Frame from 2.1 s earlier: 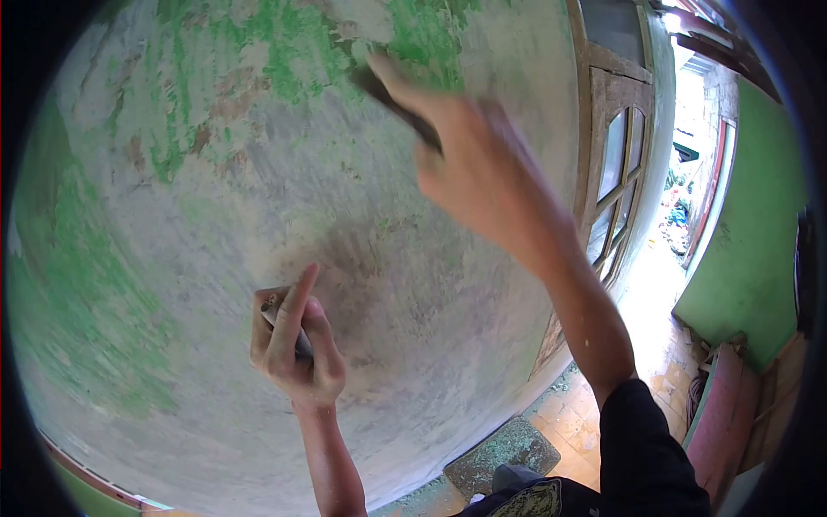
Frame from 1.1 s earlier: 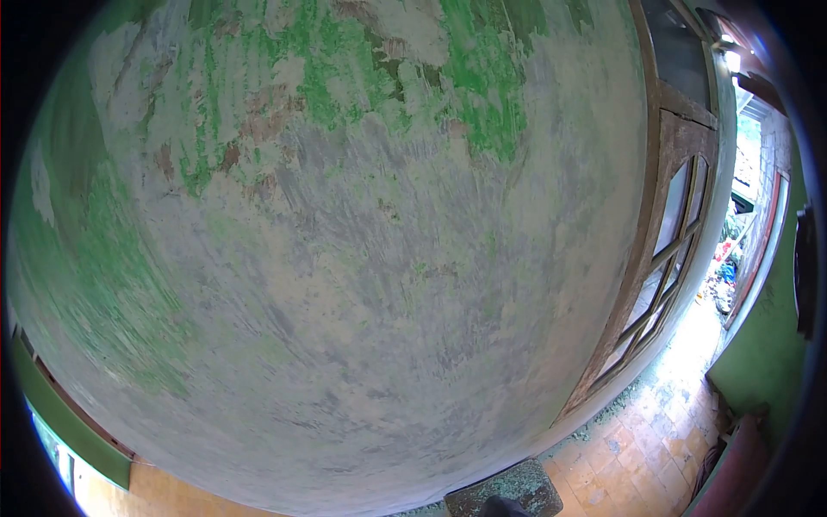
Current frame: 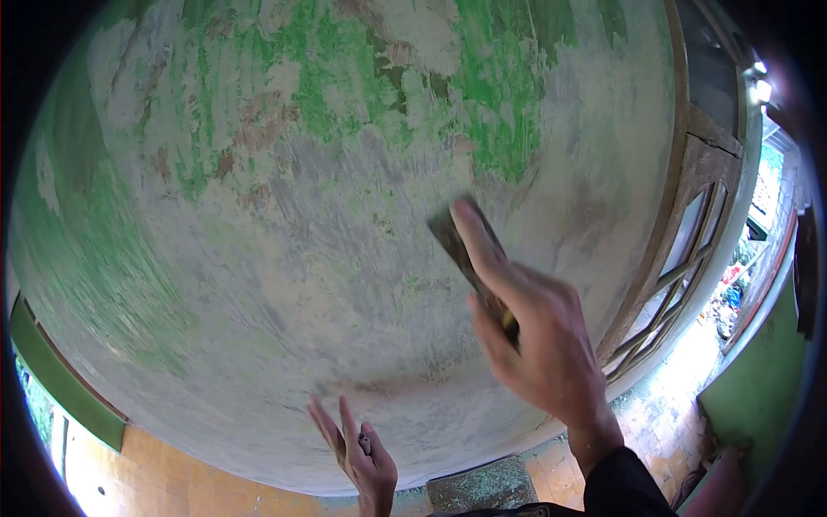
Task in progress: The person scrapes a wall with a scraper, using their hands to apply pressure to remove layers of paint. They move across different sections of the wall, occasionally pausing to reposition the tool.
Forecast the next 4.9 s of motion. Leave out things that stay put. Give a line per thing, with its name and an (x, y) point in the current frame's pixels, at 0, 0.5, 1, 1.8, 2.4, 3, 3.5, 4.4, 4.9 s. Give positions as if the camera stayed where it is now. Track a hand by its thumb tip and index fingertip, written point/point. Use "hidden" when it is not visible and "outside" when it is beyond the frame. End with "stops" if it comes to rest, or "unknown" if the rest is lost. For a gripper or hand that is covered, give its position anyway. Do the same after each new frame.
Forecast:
metal paint scraper with green handle: (501, 317) (453, 214) (460, 220) (467, 210) (464, 206) (467, 214) (465, 218) (456, 214) (469, 216)
small gray folded sandpaper: (364, 443) (374, 423) (374, 428) (371, 430) (373, 432) (373, 431) (374, 430) (375, 430) (370, 436)
left hand: (364, 428)/(342, 398) (372, 417)/(346, 381) (373, 419)/(342, 379) (375, 421)/(341, 379) (375, 421)/(341, 380) (376, 422)/(341, 379) (376, 421)/(340, 379) (377, 421)/(342, 380) (373, 427)/(343, 385)
right hand: (480, 309)/(464, 214) (462, 227)/(427, 93) (460, 233)/(421, 99) (468, 220)/(423, 86) (462, 222)/(425, 100) (469, 218)/(436, 100) (468, 225)/(422, 98) (468, 229)/(421, 110) (461, 211)/(440, 106)

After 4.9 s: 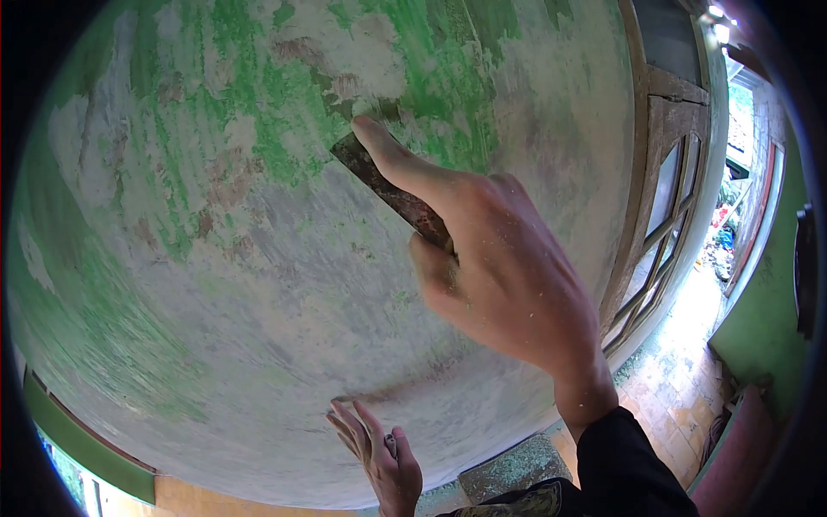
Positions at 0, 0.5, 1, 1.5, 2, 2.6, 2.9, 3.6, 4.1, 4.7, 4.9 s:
metal paint scraper with green handle: (437, 233) (438, 228) (433, 224) (439, 228) (455, 307) (437, 236) (425, 237) (425, 230) (433, 226) (430, 214) (440, 217)
right hand: (429, 229)/(391, 132) (438, 238)/(381, 129) (438, 234)/(375, 124) (443, 237)/(373, 129) (412, 317)/(388, 226) (395, 200)/(414, 116) (385, 195)/(401, 118) (407, 219)/(374, 128) (422, 228)/(373, 135) (415, 214)/(363, 120) (421, 230)/(374, 139)

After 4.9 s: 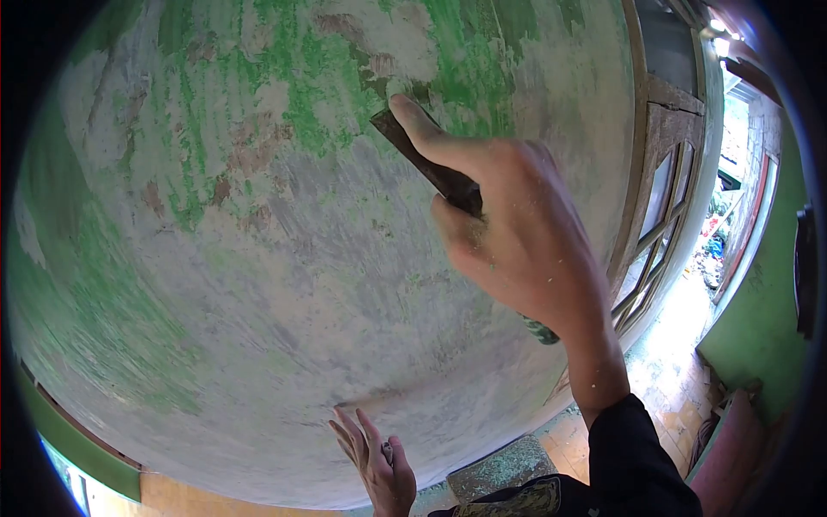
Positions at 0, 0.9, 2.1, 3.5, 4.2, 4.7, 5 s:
metal paint scraper with green handle: (465, 196) (450, 334) (497, 450) (421, 200) (415, 206) (423, 222) (418, 216)
small gray folded sandpaper: (388, 451) (382, 457) (470, 425) (550, 312) (551, 318) stops
left hand: (389, 443)/(357, 409) (390, 442)/(367, 415) (463, 441)/(475, 425) (412, 224)/(390, 137) (416, 204)/(385, 125) (424, 205)/(392, 143) (420, 204)/(387, 140)
right hand: (446, 208)/(405, 117) (429, 338)/(389, 279) (490, 438)/(482, 431) (550, 312)/(549, 319) (551, 317)/(552, 324) stops

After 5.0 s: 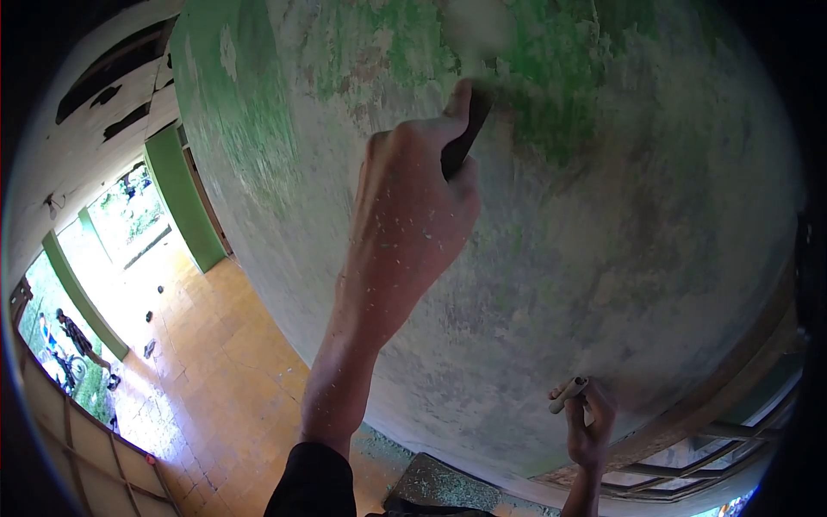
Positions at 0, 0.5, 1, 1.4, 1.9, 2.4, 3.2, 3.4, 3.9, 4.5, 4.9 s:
metal paint scraper with green handle: (452, 159) (450, 161) (453, 110) (449, 152) (436, 123) (432, 127) (447, 147) (443, 82) (445, 144) (458, 152) (455, 171)
left hand: (454, 148)/(456, 90) (455, 137)/(456, 79) (460, 123)/(461, 65) (452, 137)/(460, 76) (443, 129)/(445, 75) (437, 134)/(441, 72) (440, 145)/(448, 82) (431, 114)/(427, 58) (438, 134)/(453, 53) (455, 151)/(466, 75) (451, 157)/(464, 85)

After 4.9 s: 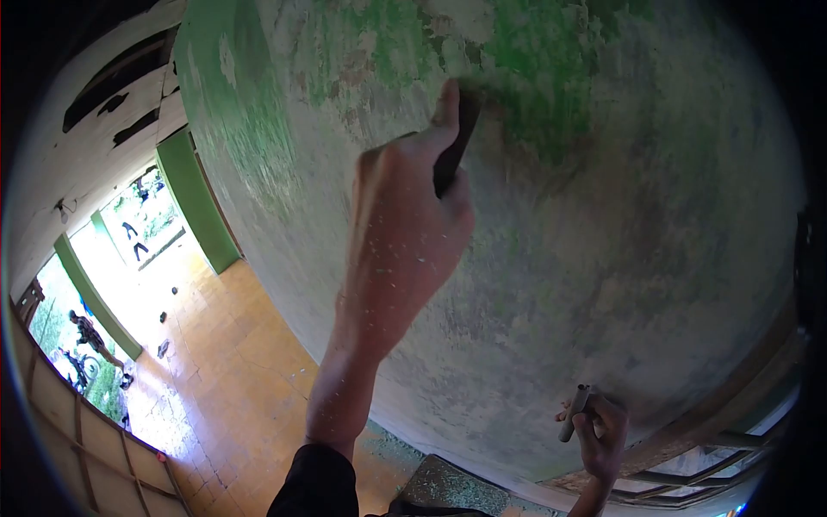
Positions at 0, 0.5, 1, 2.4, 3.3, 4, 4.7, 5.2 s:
metal paint scraper with green handle: (445, 174) (432, 150) (406, 80) (433, 121) (438, 157) (442, 120) (404, 455) (417, 395)
small gray folded sandpaper: (574, 412) (575, 412) (575, 413) (574, 413) (573, 415) (573, 414) (459, 431) (429, 402)
left hand: (439, 160)/(451, 84) (438, 144)/(444, 75) (408, 94)/(411, 32) (434, 140)/(438, 73) (433, 144)/(435, 86) (439, 129)/(449, 68) (406, 433)/(425, 436) (416, 383)/(437, 373)
right hand: (574, 414)/(569, 408) (575, 414)/(569, 408) (576, 413)/(569, 408) (577, 417)/(569, 407) (576, 419)/(569, 409) (576, 419)/(568, 410) (467, 441)/(467, 428) (411, 424)/(421, 382)

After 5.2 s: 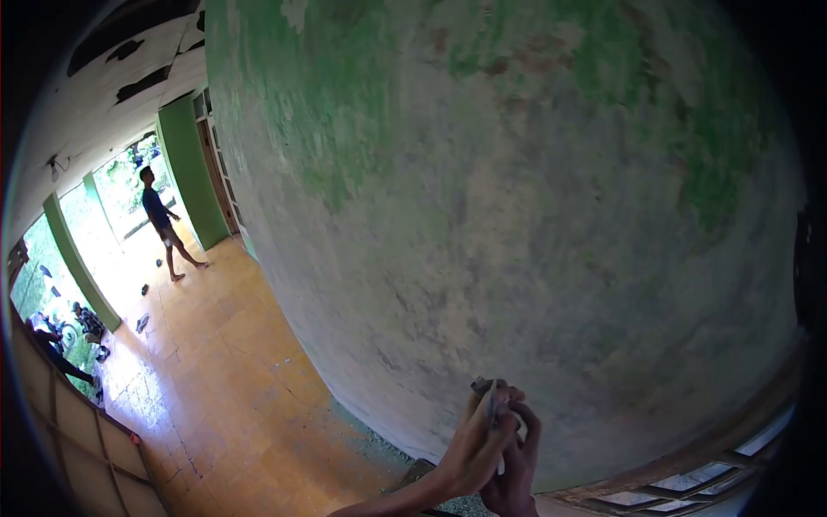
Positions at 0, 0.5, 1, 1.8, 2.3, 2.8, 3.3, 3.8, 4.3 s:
metal paint scraper with green handle: (494, 420) (616, 254) (648, 235) (665, 215) (668, 200) (661, 199) (671, 180) (685, 167) (681, 157)
small gray folded sandpaper: (507, 427) (398, 260) (378, 262) (382, 269) (383, 270) (399, 280) (396, 280) (400, 283) (408, 283)
left hand: (498, 409)/(507, 394) (430, 284)/(427, 244) (402, 271)/(404, 246) (398, 279)/(404, 251) (400, 280)/(406, 252) (418, 294)/(427, 266) (415, 293)/(424, 264) (419, 297)/(427, 268) (428, 297)/(438, 271)
right hand: (488, 450)/(502, 407) (615, 264)/(631, 194) (645, 228)/(638, 120) (677, 231)/(651, 112) (677, 220)/(653, 112) (672, 202)/(645, 93) (679, 200)/(650, 91) (693, 188)/(664, 91) (672, 190)/(675, 139)

